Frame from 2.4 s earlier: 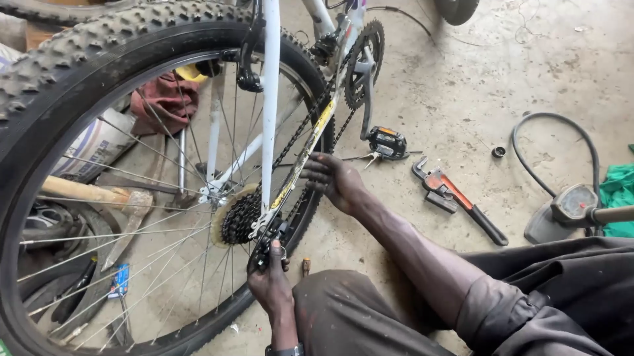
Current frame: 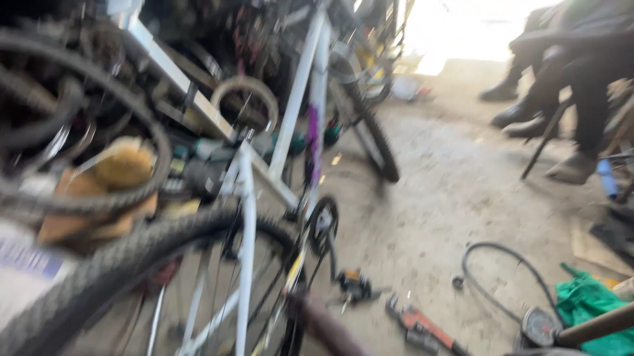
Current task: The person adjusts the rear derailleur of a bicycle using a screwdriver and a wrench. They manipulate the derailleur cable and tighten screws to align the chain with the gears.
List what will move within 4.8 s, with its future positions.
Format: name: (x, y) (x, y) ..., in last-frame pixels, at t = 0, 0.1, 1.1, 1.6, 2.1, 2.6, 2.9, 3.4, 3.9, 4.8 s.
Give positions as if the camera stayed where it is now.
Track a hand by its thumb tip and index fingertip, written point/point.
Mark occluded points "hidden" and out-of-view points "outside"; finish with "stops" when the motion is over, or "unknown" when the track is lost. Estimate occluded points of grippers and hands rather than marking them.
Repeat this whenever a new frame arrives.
right hand: (289, 294)/(291, 294) (300, 293)/(302, 295) (296, 292)/(305, 293) (298, 289)/(308, 291) (297, 288)/(307, 290) (299, 290)/(309, 291) (295, 291)/(304, 292) (297, 291)/(307, 293) (298, 288)/(307, 291) outside

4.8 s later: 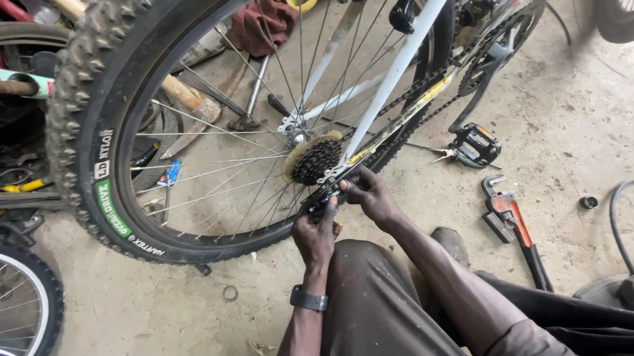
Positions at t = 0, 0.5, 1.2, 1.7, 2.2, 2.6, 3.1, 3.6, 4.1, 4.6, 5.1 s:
black rear derailleur: (325, 194) (329, 193) (339, 198) (335, 194) (333, 192) (329, 199) (331, 201) stops
left hand: (334, 201)/(331, 211) (337, 198)/(333, 208) (321, 206)/(324, 207) (316, 211)/(314, 212) (324, 216)/(320, 217) (319, 218)/(315, 212) (315, 212)/(314, 203) (313, 210)/(319, 207) (315, 210)/(322, 205) (315, 209)/(321, 203) (315, 207)/(322, 208)
right hand: (336, 182)/(342, 181) (341, 185)/(343, 174) (368, 177)/(360, 159) (368, 177)/(362, 153) (363, 176)/(358, 151) (357, 181)/(354, 159) (349, 190)/(347, 169) (351, 188)/(348, 174) (350, 189)/(348, 175) (347, 186)/(348, 168) (348, 186)/(348, 168)

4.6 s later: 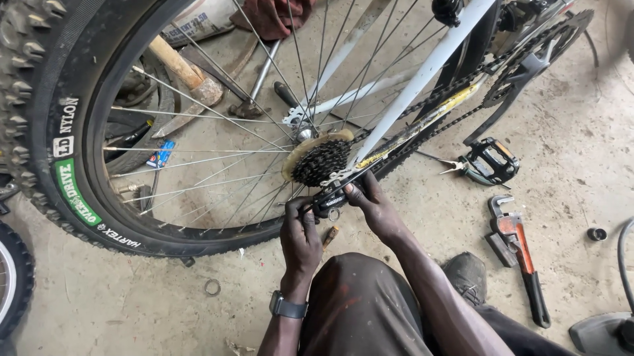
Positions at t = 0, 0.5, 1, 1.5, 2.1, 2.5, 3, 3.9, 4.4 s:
black rear derailleur: (330, 201) (330, 201) (327, 201) (324, 206) (321, 206) (316, 204) (318, 201) (325, 206) (321, 206)
left hand: (308, 209)/(316, 203) (309, 207)/(315, 209) (304, 211)/(308, 210) (302, 222)/(304, 212) (286, 226)/(286, 212) (289, 228)/(278, 206) (291, 226)/(275, 206) (303, 215)/(307, 208) (327, 212)/(310, 214)
right hand: (345, 189)/(348, 170) (346, 189)/(348, 171) (346, 190)/(349, 169) (341, 195)/(345, 171) (345, 194)/(342, 176) (341, 190)/(336, 171) (348, 185)/(342, 173) (351, 196)/(350, 189) (342, 200)/(344, 186)

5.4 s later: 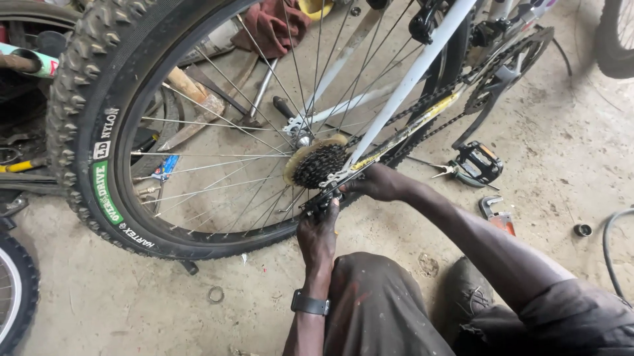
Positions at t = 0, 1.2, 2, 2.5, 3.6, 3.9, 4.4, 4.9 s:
left hand: (338, 197)/(333, 206) (337, 200)/(325, 214) (332, 199)/(318, 210) (337, 198)/(322, 207) (338, 194)/(316, 202) (338, 195)/(315, 205) (346, 192)/(318, 201) (337, 198)/(315, 207)
right hand: (342, 195)/(343, 188) (342, 189)/(343, 186) (344, 196)/(339, 180) (343, 196)/(341, 181) (353, 194)/(342, 169) (357, 191)/(344, 170) (353, 191)/(343, 169) (366, 182)/(349, 168)

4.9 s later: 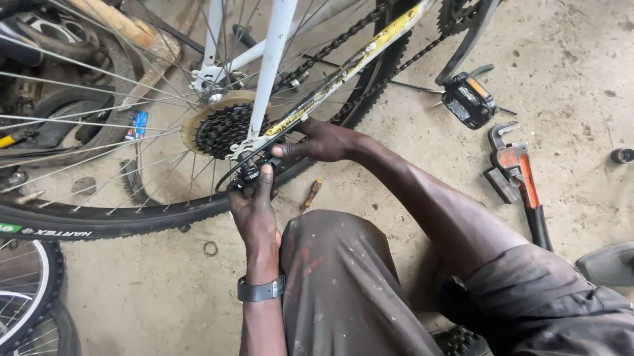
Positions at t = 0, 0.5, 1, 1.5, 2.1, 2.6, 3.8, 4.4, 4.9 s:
orange-handled screwdriver: (311, 196) (311, 196) (311, 196) (311, 196) (311, 196) (311, 196) (235, 231) (109, 213) (125, 221)
black rear derailleur: (254, 168) (254, 172) (256, 172) (252, 174) (271, 165) (267, 170) (236, 187) (227, 203) (241, 193)
left hand: (268, 169)/(250, 179) (245, 183)/(224, 179) (231, 177)/(234, 175) (229, 176)/(236, 181) (247, 178)/(243, 171) (241, 173)/(246, 175) (219, 208)/(217, 187) (196, 201)/(196, 191) (213, 195)/(209, 183)
right hand: (278, 155)/(281, 131) (265, 162)/(276, 136) (260, 165)/(270, 135) (263, 165)/(273, 136) (329, 165)/(326, 158) (292, 157)/(289, 151) (243, 244)/(250, 222) (116, 230)/(106, 200) (127, 234)/(109, 212)

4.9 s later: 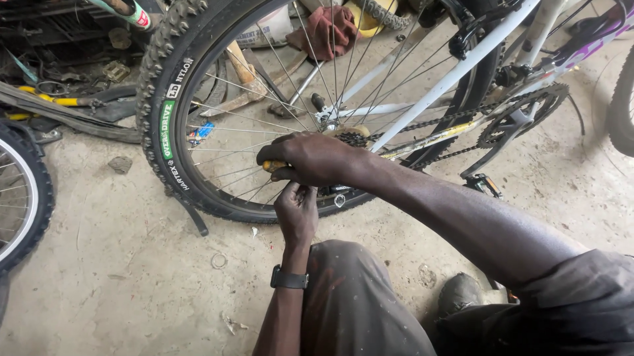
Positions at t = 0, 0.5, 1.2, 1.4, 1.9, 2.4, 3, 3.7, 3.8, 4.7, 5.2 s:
orange-handled screwdriver: (277, 167) (271, 169) (262, 174) (261, 176) (260, 190) (263, 192) (271, 171) (289, 193) (284, 195) (365, 198) (378, 184)
black rear derailleur: (335, 190) (331, 190) (324, 197) (323, 199) (324, 200) (326, 201) (328, 195) (342, 182) (343, 180) (336, 184) (338, 185)
left hand: (313, 183)/(311, 175) (309, 184)/(308, 175) (306, 188)/(307, 181) (304, 188)/(303, 180) (300, 191)/(298, 185) (297, 195)/(301, 187) (324, 199)/(320, 191) (342, 191)/(333, 188) (346, 189)/(334, 187) (345, 189)/(326, 185) (349, 187)/(334, 187)
right hand: (275, 176)/(262, 157) (271, 176)/(259, 160) (266, 178)/(249, 160) (263, 182)/(248, 168) (261, 200)/(254, 190) (259, 196)/(252, 194) (273, 175)/(252, 162) (244, 197)/(229, 195) (235, 210)/(219, 208) (361, 192)/(360, 188) (370, 187)/(366, 182)

